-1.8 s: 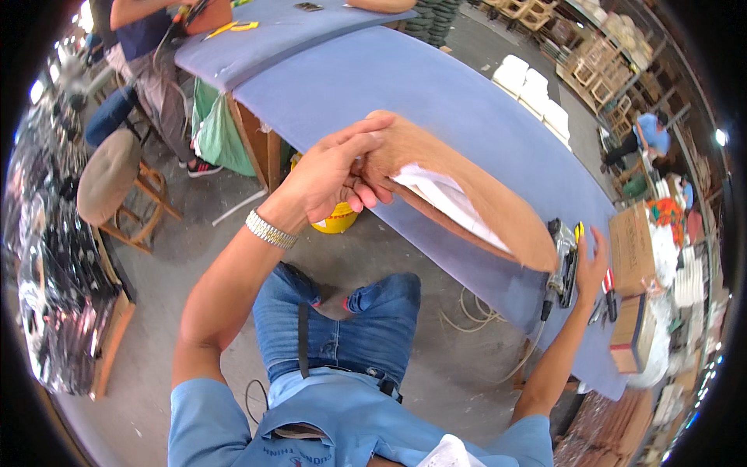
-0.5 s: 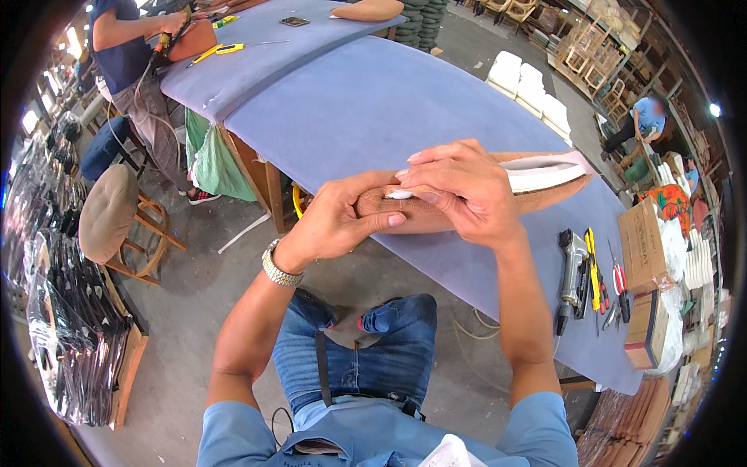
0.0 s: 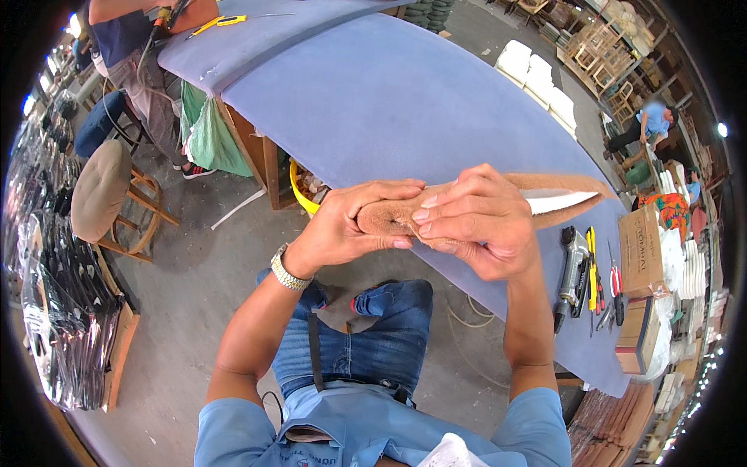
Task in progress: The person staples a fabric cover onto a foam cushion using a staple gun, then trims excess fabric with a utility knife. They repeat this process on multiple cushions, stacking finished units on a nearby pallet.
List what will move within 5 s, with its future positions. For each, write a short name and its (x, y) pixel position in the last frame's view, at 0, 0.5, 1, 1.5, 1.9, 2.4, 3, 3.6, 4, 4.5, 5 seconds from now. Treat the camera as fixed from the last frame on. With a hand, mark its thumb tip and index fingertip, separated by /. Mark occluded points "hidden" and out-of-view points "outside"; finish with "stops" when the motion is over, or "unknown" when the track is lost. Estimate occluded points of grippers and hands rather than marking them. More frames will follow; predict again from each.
brown fabric-covered cushion: (479, 208) (466, 170) (434, 152) (435, 174) (495, 199) (522, 211) (512, 231) (512, 213) (533, 219) (542, 133) (518, 144)
left hand: (406, 249)/(415, 190) (386, 175)/(381, 150) (373, 189)/(360, 168) (347, 196)/(326, 173) (415, 256)/(393, 206) (473, 264)/(476, 200) (460, 294)/(477, 245) (508, 298)/(519, 225) (542, 296)/(548, 228) (566, 126)/(543, 92) (520, 126)/(495, 115)
right hand: (425, 243)/(427, 232) (543, 140)/(549, 127) (543, 161)/(532, 154) (535, 179)/(529, 172) (599, 165)/(595, 159) (496, 189)/(491, 189) (585, 178)/(565, 177) (557, 193)/(543, 167) (542, 223)/(516, 198) (566, 122)/(533, 111) (542, 142)/(527, 140)

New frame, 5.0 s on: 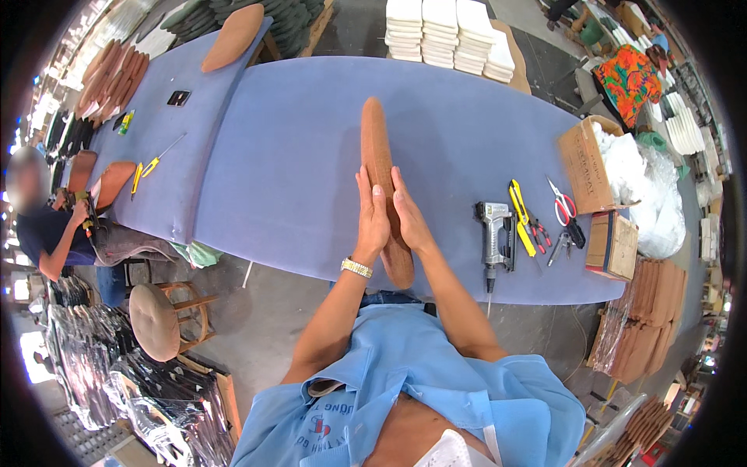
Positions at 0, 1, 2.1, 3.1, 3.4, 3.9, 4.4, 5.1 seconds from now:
brown fabric-covered cushion: (384, 193) (383, 189) (400, 194) (352, 194) (352, 187) (232, 286) (160, 402) outside
left hand: (376, 184)/(361, 167) (366, 175)/(363, 163) (384, 199)/(383, 178) (340, 246)/(337, 242) (342, 238)/(333, 236) (236, 350)/(237, 333) (196, 435)/(192, 417) outside
right hand: (397, 190)/(397, 170) (403, 181)/(387, 175) (422, 211)/(414, 187) (382, 218)/(390, 192) (382, 183)/(383, 181) (252, 271)/(261, 247) (162, 382)/(157, 366) outside

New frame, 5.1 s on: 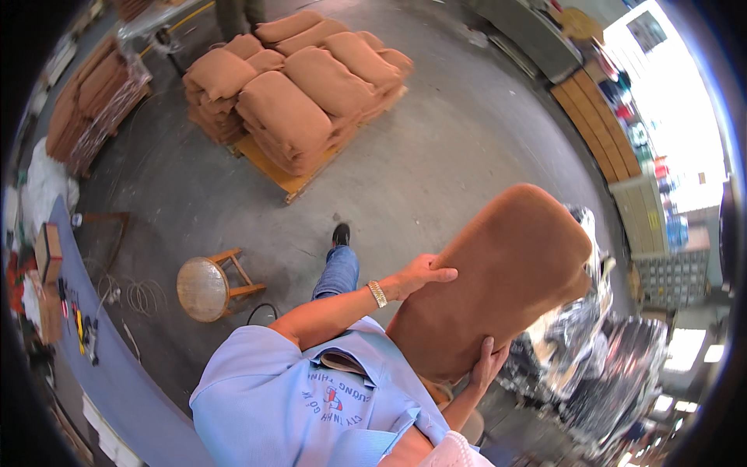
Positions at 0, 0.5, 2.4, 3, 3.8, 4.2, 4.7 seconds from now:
brown fabric-covered cushion: (493, 280) (433, 119) (316, 72) (316, 72) hidden hidden hidden
left hand: (455, 274)/(461, 271) (408, 105)/(415, 119) (334, 169)/(337, 179) (267, 194)/(269, 202) (326, 285)/(335, 284) (258, 417)/(262, 417) (257, 460)/(262, 459)
right hand: (487, 338)/(502, 323) (451, 188)/(460, 187) (338, 54)/(341, 53) (278, 153)/(279, 156) (237, 261)/(240, 262) (185, 358)/(187, 356) (175, 451)/(168, 450)

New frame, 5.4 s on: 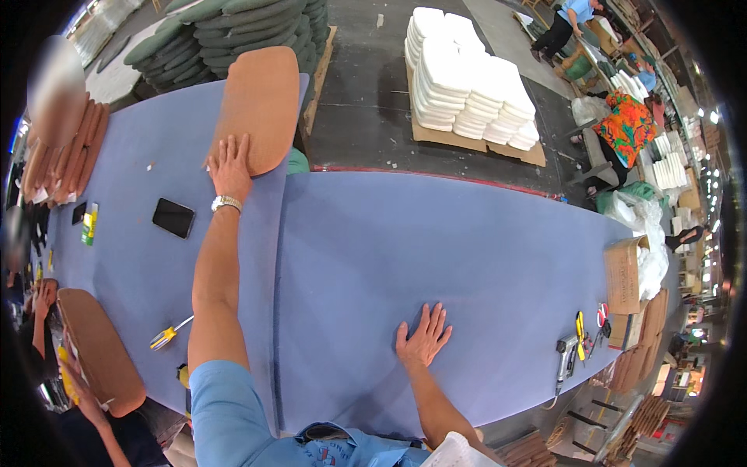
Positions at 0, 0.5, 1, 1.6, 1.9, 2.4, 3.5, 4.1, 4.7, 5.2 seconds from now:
brown fabric-covered cushion: (257, 111) (265, 183) outside (521, 464) (470, 466) outside outside (612, 433) (607, 452) outside
left hand: (238, 168)/(245, 135) (296, 225)/(296, 196) outside (566, 431)/(558, 427) (572, 428)/(564, 429) outside (534, 466)/outside (595, 429)/(594, 429) outside outside
right hand: (403, 325)/(427, 305) (412, 313)/(433, 294) (467, 302)/(458, 291) unknown

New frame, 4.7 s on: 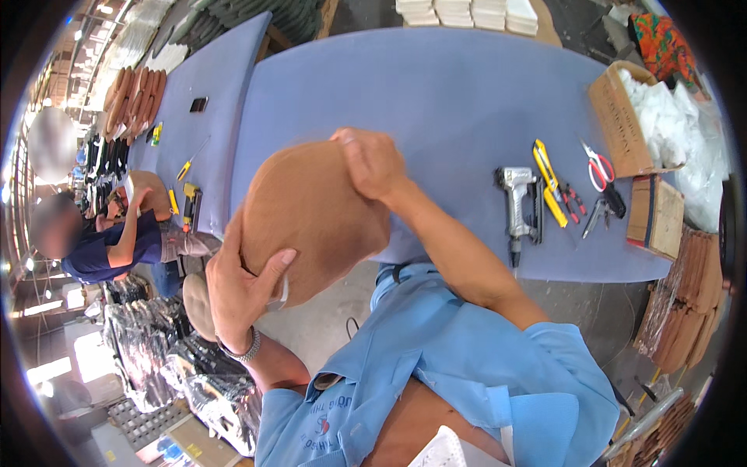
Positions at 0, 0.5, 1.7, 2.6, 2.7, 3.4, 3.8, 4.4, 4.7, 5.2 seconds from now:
brown fabric-covered cushion: (315, 216) (308, 269) (400, 152) (430, 155) (428, 160) (398, 178) (420, 174) (350, 188) (338, 168) (303, 195)
left hand: (293, 250)/(250, 203) (264, 313)/(237, 291) (403, 195)/(366, 168) (410, 233)/(379, 209) (405, 238)/(376, 213) (367, 120)/(359, 94) (393, 105)/(404, 86) (349, 90)/(337, 85) (346, 70)/(350, 61) (302, 87)/(315, 90)
right hand: (342, 139)/(331, 152) (362, 179)/(355, 192) (384, 56)/(393, 74) (465, 28)/(442, 63) (470, 37)/(445, 68) (379, 69)/(393, 92) (465, 77)/(472, 109) (357, 121)/(383, 111) (329, 114)/(365, 102) (279, 171)/(322, 138)

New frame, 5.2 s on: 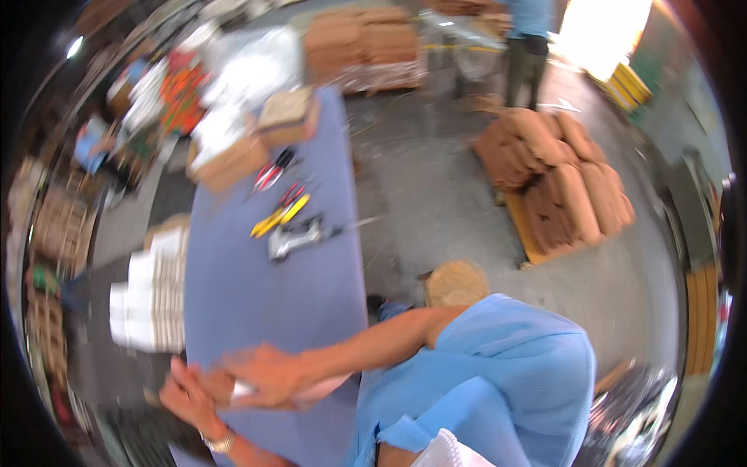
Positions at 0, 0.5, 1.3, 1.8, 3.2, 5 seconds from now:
brown fabric-covered cushion: (263, 388) (257, 400) (265, 390) (257, 374) (225, 376) (262, 412)
left hand: (175, 354)/(190, 361) (166, 391)/(188, 366) (169, 386)/(192, 361) (196, 440)/(173, 399) (402, 361)/(384, 266) unknown
right hand: (235, 396)/(219, 362) (248, 410)/(216, 374) (227, 381)/(247, 369) (236, 358)/(253, 362) (247, 359)/(268, 366) (266, 411)/(281, 393)

